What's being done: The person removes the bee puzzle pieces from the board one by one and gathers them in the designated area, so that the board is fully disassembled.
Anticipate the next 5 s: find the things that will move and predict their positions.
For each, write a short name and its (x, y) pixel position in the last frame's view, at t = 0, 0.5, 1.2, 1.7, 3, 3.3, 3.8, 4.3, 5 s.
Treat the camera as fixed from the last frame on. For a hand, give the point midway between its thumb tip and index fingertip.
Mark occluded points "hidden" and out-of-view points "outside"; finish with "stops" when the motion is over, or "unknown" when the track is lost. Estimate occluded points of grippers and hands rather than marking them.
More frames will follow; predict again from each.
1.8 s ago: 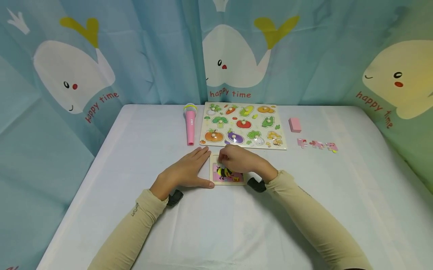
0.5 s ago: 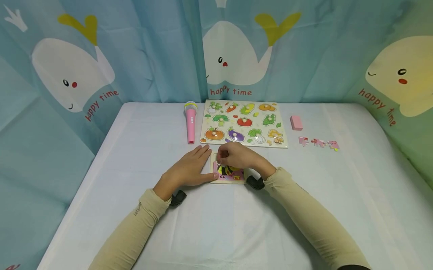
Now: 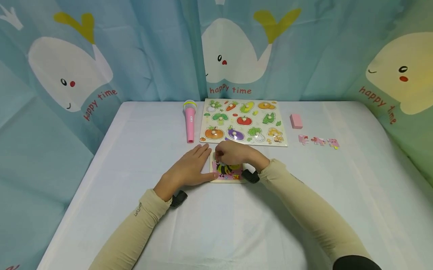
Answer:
pink puzzle piece with bee tail: (221, 165) (221, 165) (221, 163) (234, 158) (272, 153) (278, 153) (288, 152) (300, 153) (308, 153)
right hand: (226, 161) (225, 160) (227, 158) (242, 153) (280, 147) (286, 148) (296, 148) (308, 147) (317, 147)

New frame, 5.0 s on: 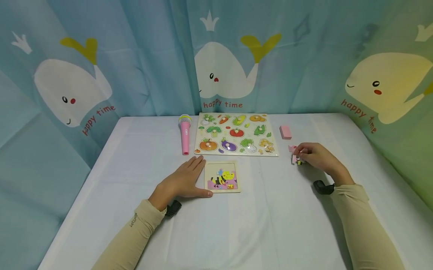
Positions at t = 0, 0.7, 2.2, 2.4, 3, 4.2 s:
right hand: (305, 155) (304, 155) (254, 155) (250, 155) (234, 165) (229, 170)

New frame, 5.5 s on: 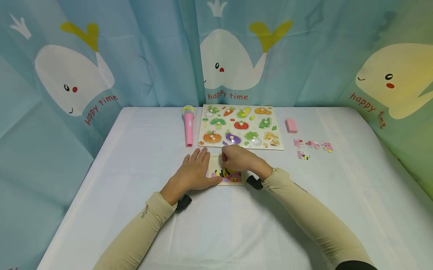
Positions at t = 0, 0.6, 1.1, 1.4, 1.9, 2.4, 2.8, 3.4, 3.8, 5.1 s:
puzzle piece with blue wing and bee stripes: (227, 171) (226, 171) (225, 170) (225, 168) (225, 167) (235, 163) (251, 161) (272, 154) (286, 151) (318, 152)
right hand: (232, 163) (231, 162) (231, 162) (232, 161) (233, 160) (245, 155) (258, 154) (279, 147) (293, 143) (326, 144)

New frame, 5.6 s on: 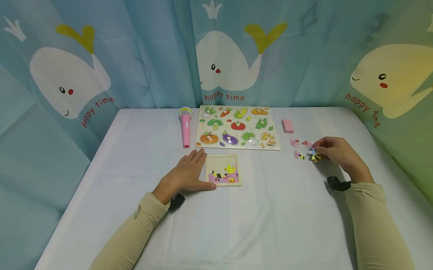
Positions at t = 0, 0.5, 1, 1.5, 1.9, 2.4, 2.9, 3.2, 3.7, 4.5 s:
right hand: (323, 148) (323, 148) (325, 145) (315, 139) (296, 140) (267, 147) (248, 159) (241, 168) stops

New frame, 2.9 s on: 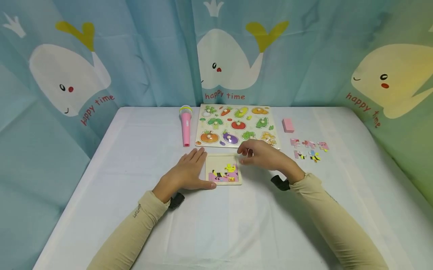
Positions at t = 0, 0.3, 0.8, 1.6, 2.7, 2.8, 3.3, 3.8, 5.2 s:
puzzle piece with yellow bee face: (231, 168) (231, 168) (231, 168) (231, 167) (233, 165) (235, 164) (254, 158) (274, 149) (317, 149)
right hand: (248, 159) (241, 167) (238, 170) (239, 167) (243, 162) (245, 161) (262, 155) (282, 146) (326, 143)

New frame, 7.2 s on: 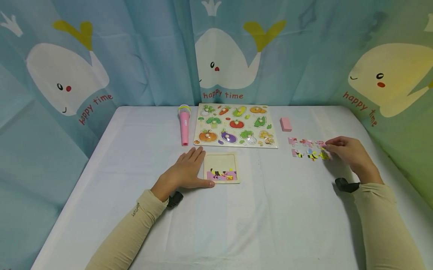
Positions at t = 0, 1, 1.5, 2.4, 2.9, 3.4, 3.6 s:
right hand: (334, 144) (284, 141) (261, 148) (228, 167) (223, 168) stops

